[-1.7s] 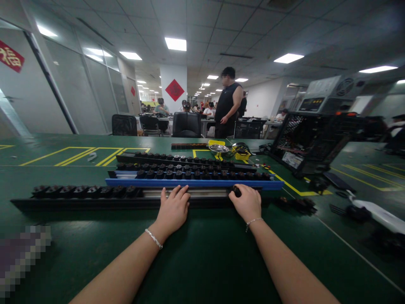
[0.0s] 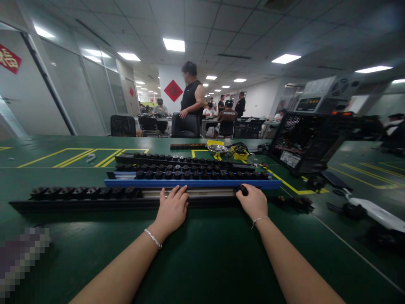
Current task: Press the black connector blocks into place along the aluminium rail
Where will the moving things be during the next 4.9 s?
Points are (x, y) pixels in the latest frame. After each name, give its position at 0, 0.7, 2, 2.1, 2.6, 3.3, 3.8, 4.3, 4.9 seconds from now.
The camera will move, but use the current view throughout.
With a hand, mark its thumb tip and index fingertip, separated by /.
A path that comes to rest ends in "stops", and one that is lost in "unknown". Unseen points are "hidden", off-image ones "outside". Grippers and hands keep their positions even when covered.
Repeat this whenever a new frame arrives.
black connector block: (244, 190) (246, 190) (253, 190) (253, 189) (255, 190) (261, 189) (267, 190) (270, 190) (275, 192)
right hand: (241, 191)/(241, 187) (243, 191)/(243, 187) (246, 190)/(252, 187) (246, 190)/(253, 187) (249, 189)/(255, 187) (254, 189)/(260, 187) (259, 189)/(264, 188) (263, 189)/(267, 189) (268, 190)/(271, 190)

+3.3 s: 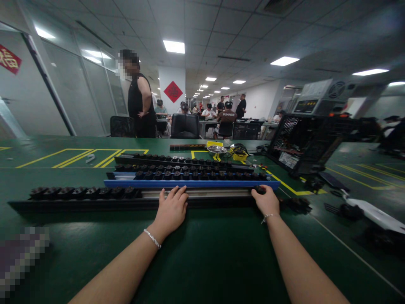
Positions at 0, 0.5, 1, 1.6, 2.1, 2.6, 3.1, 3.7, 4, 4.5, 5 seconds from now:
black connector block: (260, 190) (265, 191) (269, 191) (274, 192) (273, 194) (282, 193) (278, 202) stops
black connector block: (130, 193) (130, 193) (130, 193) (130, 193) (130, 193) (130, 193) (130, 192) (135, 190) (138, 191) (147, 190) (152, 190)
left hand: (185, 202)/(190, 198) (185, 203)/(189, 198) (185, 203)/(189, 198) (185, 202)/(189, 198) (186, 202)/(188, 198) (170, 191)/(169, 185) (153, 190)/(149, 182) (149, 190)/(149, 183) (148, 190)/(148, 181) (152, 190)/(148, 183) (156, 190)/(149, 184)
right hand: (253, 189)/(259, 187) (258, 189)/(263, 189) (261, 190)/(266, 190) (267, 191)/(270, 190) (268, 195)/(272, 191) (277, 191)/(279, 187) (248, 190)/(245, 187) stops

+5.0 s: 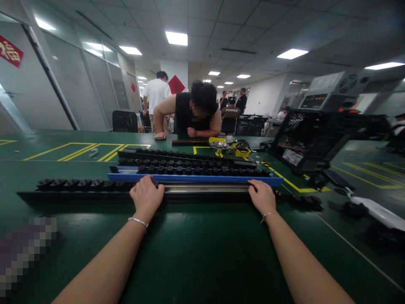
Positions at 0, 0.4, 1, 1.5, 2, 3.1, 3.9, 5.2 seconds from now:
black connector block: (155, 184) (157, 183) (160, 184) (163, 184) (168, 184) (174, 184) (178, 185) (185, 186)
left hand: (159, 184)/(151, 177) (161, 184)/(155, 180) (166, 184)/(159, 181) (169, 184)/(162, 181) (172, 185)/(167, 181) (175, 188)/(172, 182) (174, 188)/(174, 184) (183, 194)/(182, 183)
right hand: (251, 186)/(247, 182) (251, 186)/(247, 182) (248, 186)/(246, 182) (243, 189)/(245, 183) (245, 188)/(244, 184) (245, 187)/(243, 185) (245, 187)/(243, 185) (238, 188)/(233, 187)

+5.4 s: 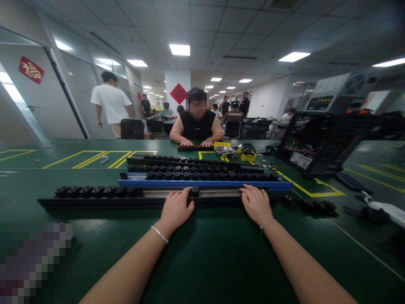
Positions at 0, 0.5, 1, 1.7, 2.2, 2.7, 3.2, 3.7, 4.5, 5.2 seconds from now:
black connector block: (195, 192) (197, 191) (199, 191) (203, 192) (206, 192) (208, 191) (212, 191) (215, 191) (221, 190) (228, 190)
left hand: (192, 200)/(191, 188) (195, 202)/(194, 188) (196, 203)/(195, 188) (196, 208)/(200, 191) stops
right hand: (244, 193)/(238, 191) (222, 197)/(220, 190) (207, 196)/(210, 187) (201, 196)/(207, 189) (202, 193)/(208, 186) (204, 191)/(208, 187) (209, 191)/(211, 187) (212, 191)/(214, 188) (218, 191)/(220, 189) (225, 191)/(227, 190)

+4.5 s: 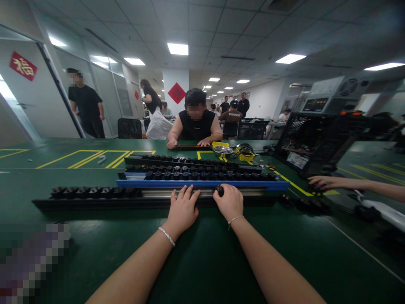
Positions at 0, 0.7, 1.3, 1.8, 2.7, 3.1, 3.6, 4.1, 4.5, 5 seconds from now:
black connector block: (220, 190) (227, 190) (237, 189) (241, 190) (249, 191) (255, 191) (257, 191) (263, 191) (266, 191) (271, 191)
left hand: (195, 207)/(200, 192) (195, 207)/(200, 192) (195, 206)/(200, 192) (197, 201)/(198, 197) stops
right hand: (218, 191)/(219, 189) (225, 191)/(226, 190) (234, 191)/(236, 190) (237, 191)/(237, 189) (246, 191)/(247, 188) (251, 191)/(253, 188) (254, 192)/(256, 189) (259, 192)/(262, 188) (262, 191)/(263, 189) (266, 190)/(270, 189)

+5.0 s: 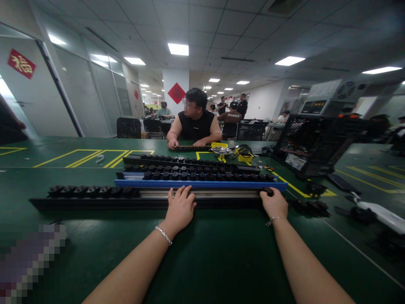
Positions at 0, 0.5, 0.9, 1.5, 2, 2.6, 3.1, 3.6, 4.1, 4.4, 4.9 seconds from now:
black connector block: (269, 192) (275, 192) (277, 192) (282, 195) (289, 197) hidden hidden hidden hidden hidden hidden
black connector block: (127, 192) (127, 192) (127, 192) (127, 192) (127, 192) (128, 190) (129, 189) (134, 187) (136, 192) stops
left hand: (194, 203)/(196, 199) (193, 203)/(195, 199) (193, 203)/(195, 199) (194, 203)/(195, 199) (167, 187)/(166, 180) (136, 188)/(128, 183) (136, 187)/(131, 183) (142, 187)/(137, 183) (142, 191)/(132, 189) (140, 194)/(134, 192) (141, 193)/(135, 191)
right hand: (264, 192)/(268, 190) (269, 192)/(273, 190) (271, 192)/(274, 189) (277, 196)/(281, 193) (285, 199)/(289, 194) (261, 190)/(260, 193) stops

